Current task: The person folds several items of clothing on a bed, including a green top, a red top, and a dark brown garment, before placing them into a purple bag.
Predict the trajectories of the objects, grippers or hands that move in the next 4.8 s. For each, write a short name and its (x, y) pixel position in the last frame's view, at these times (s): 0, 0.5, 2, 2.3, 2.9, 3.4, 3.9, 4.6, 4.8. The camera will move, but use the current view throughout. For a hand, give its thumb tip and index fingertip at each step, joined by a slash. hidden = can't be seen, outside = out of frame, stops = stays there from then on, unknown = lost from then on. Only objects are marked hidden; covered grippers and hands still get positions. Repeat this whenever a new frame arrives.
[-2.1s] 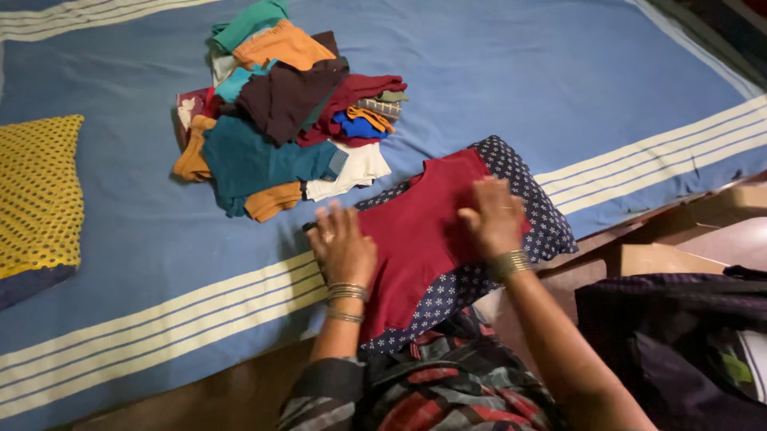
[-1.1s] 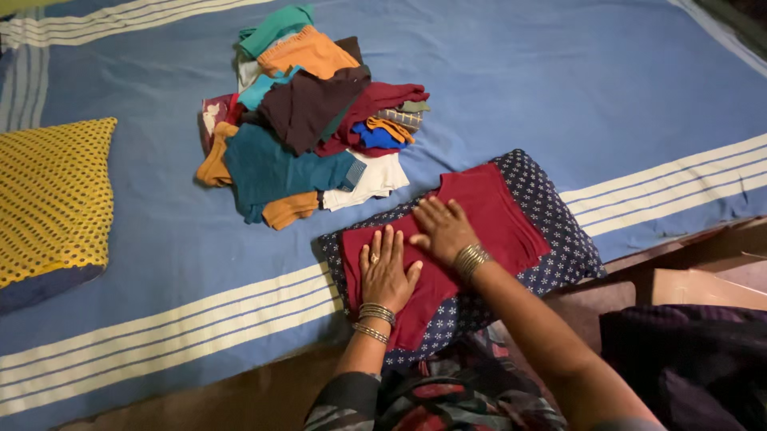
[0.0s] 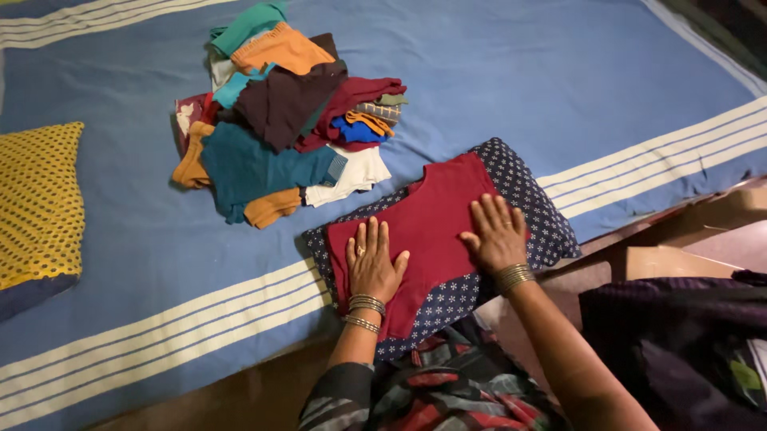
red top: (424, 237) (425, 237) (418, 246) (423, 241) (428, 242) (481, 285) (482, 297) (553, 331) (563, 316)
left hand: (406, 252)/(382, 221) (404, 252)/(380, 222) (356, 310)/(365, 308) (352, 314)/(375, 298) (361, 289)/(384, 285) (361, 273)/(368, 266) (443, 288)/(435, 252) (416, 295)/(427, 276) (379, 299)/(390, 286)
right hand: (461, 231)/(475, 201) (439, 292)/(444, 254) (512, 233)/(506, 227) (517, 231)/(510, 226) (530, 224)/(521, 217) (585, 225)/(580, 207) (495, 270)/(501, 240) (601, 329)/(630, 282) (653, 292)/(696, 262)

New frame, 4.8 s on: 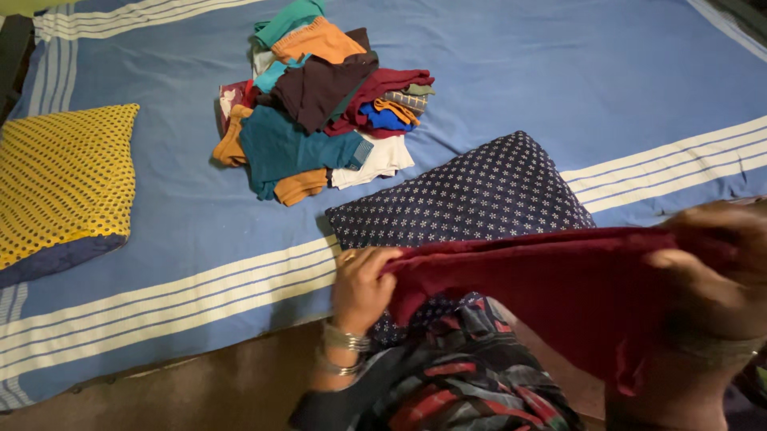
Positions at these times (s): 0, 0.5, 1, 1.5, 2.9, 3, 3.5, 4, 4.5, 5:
red top: (563, 287) (478, 190) (465, 200) (465, 199) (468, 197) (470, 197) (492, 208) (525, 221) (481, 244) (461, 180)
left hand: (388, 269)/(399, 256) (355, 200)/(347, 176) (412, 248)/(396, 232) (399, 239)/(404, 245) (439, 260)/(433, 262) (439, 256)/(436, 260) (401, 238)/(400, 240) (380, 229)/(380, 223) (371, 219)/(367, 202) (399, 255)/(407, 247)
right hand: (653, 265)/(699, 236) (587, 116)/(608, 92) (534, 220)/(548, 199) (530, 224)/(543, 200) (554, 208)/(584, 191) (554, 207)/(583, 185) (588, 201)/(611, 174) (631, 185)/(682, 139) (628, 177)/(648, 143) (579, 181)/(590, 160)

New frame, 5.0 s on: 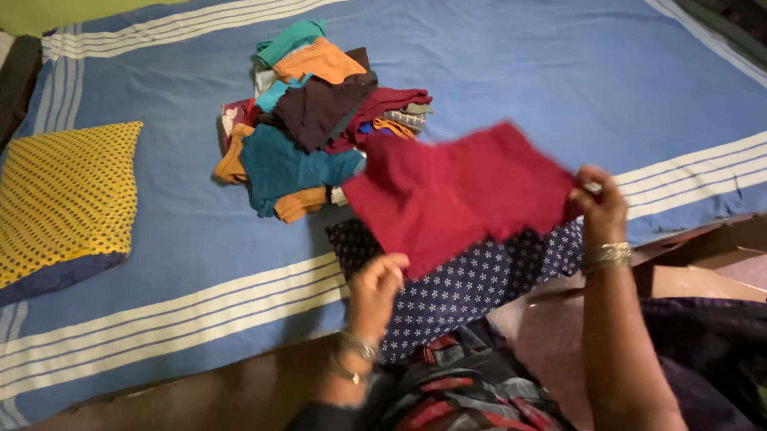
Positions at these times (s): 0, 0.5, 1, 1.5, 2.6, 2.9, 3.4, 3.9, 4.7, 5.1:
red top: (458, 195) (461, 225) (468, 226) (465, 223) (464, 223) (466, 224) (476, 285) (512, 294) (519, 283) (504, 282)
left hand: (397, 270)/(405, 261) (413, 312)/(420, 302) (410, 299)/(412, 287) (427, 312)/(398, 269) (434, 303)/(406, 258) (427, 296)/(407, 254) (370, 272)/(362, 256) (395, 306)/(392, 257) (499, 346)/(494, 326) (480, 333)/(453, 294)
right hand: (573, 196)/(583, 176) (562, 230)/(576, 206) (455, 258)/(451, 249) (430, 295)/(427, 286) (442, 313)/(434, 291) (455, 297)/(449, 290) (549, 263)/(557, 249) (601, 247)/(614, 239) (568, 215)/(572, 209) (566, 206)/(571, 204)

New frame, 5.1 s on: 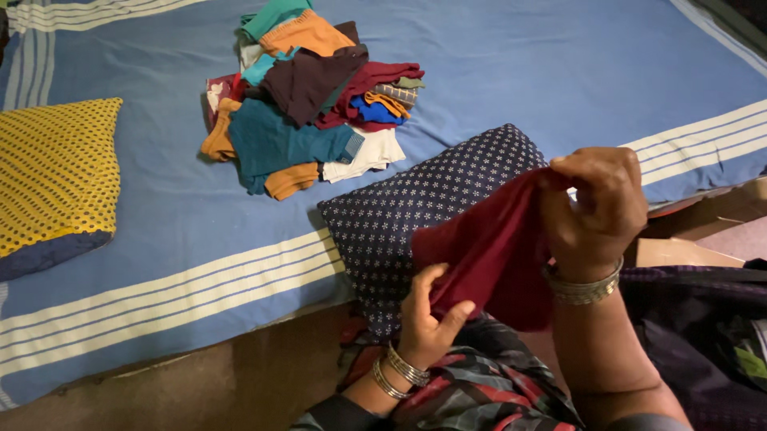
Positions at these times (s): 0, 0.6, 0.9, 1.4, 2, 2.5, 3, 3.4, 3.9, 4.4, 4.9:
red top: (494, 251) (499, 246) (507, 238) (466, 252) (501, 265) (518, 228) (455, 201) (456, 178) (446, 222) (434, 229) (434, 227)
left hand: (471, 304)/(444, 267) (471, 303)/(456, 280) (424, 266)/(412, 267) (330, 236)/(310, 222) (413, 256)/(466, 248) (412, 239)/(392, 207) (402, 164)/(399, 150) (377, 189)/(387, 178) (389, 285)/(387, 277) (406, 297)/(382, 257) (380, 282)/(377, 254)
right hand: (556, 172)/(561, 167) (556, 174)/(562, 168) (574, 151)/(586, 143) (621, 226)/(636, 202) (590, 168)/(606, 152) (653, 219)/(685, 199) (584, 103)/(598, 101) (485, 279)/(486, 264) (404, 319)/(397, 302) (439, 178)/(450, 150) (442, 191)/(451, 167)

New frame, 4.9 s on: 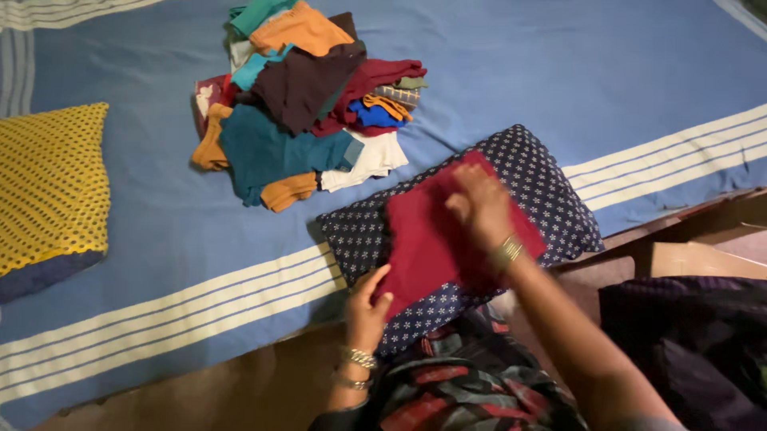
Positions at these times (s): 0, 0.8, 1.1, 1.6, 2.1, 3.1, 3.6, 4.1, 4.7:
red top: (446, 237) (457, 235) (439, 238) (433, 237) (451, 238) (466, 244) stops
left hand: (390, 296)/(386, 267) (431, 269)/(423, 239) (438, 271)/(404, 231) (389, 289)/(359, 263) (397, 308)/(393, 309) (447, 271)/(444, 250) (459, 299)/(466, 253) (440, 266)/(435, 240) (447, 267)/(446, 239)
right hand: (453, 198)/(463, 173) (394, 270)/(395, 227) (429, 217)/(438, 182) (468, 177)/(467, 158) (418, 248)/(393, 217) (494, 250)/(488, 255) (548, 252)/(557, 236) (447, 287)/(443, 259) (442, 316)/(435, 301)

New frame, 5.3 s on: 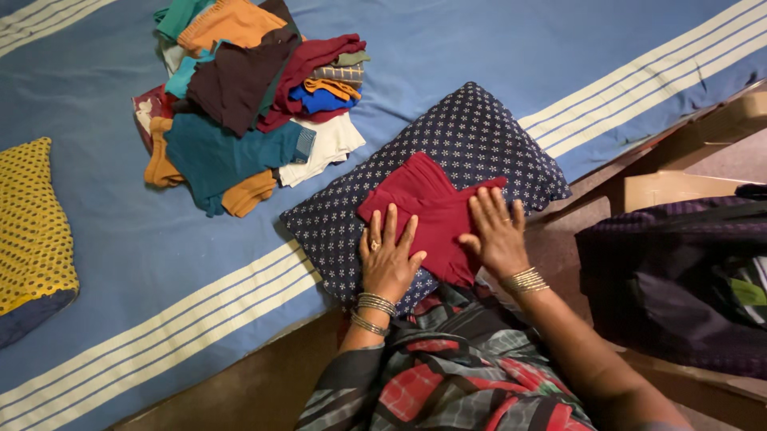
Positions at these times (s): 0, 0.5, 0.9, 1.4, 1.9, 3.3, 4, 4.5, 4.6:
red top: (431, 215) (431, 210) (427, 210) outside hidden (722, 302) hidden hidden hidden
left hand: (425, 254)/(413, 213) (388, 242)/(378, 208) (354, 248)/(359, 206) (383, 229)/(377, 210) (393, 232)/(382, 210) (408, 243)/(391, 216) (415, 254)/(402, 223) stops
right hand: (459, 237)/(474, 198) (411, 273)/(408, 231) (429, 219)/(427, 210) outside outside (603, 230)/(612, 209) (512, 230)/(514, 203) (485, 242)/(486, 212) (482, 233)/(483, 202)

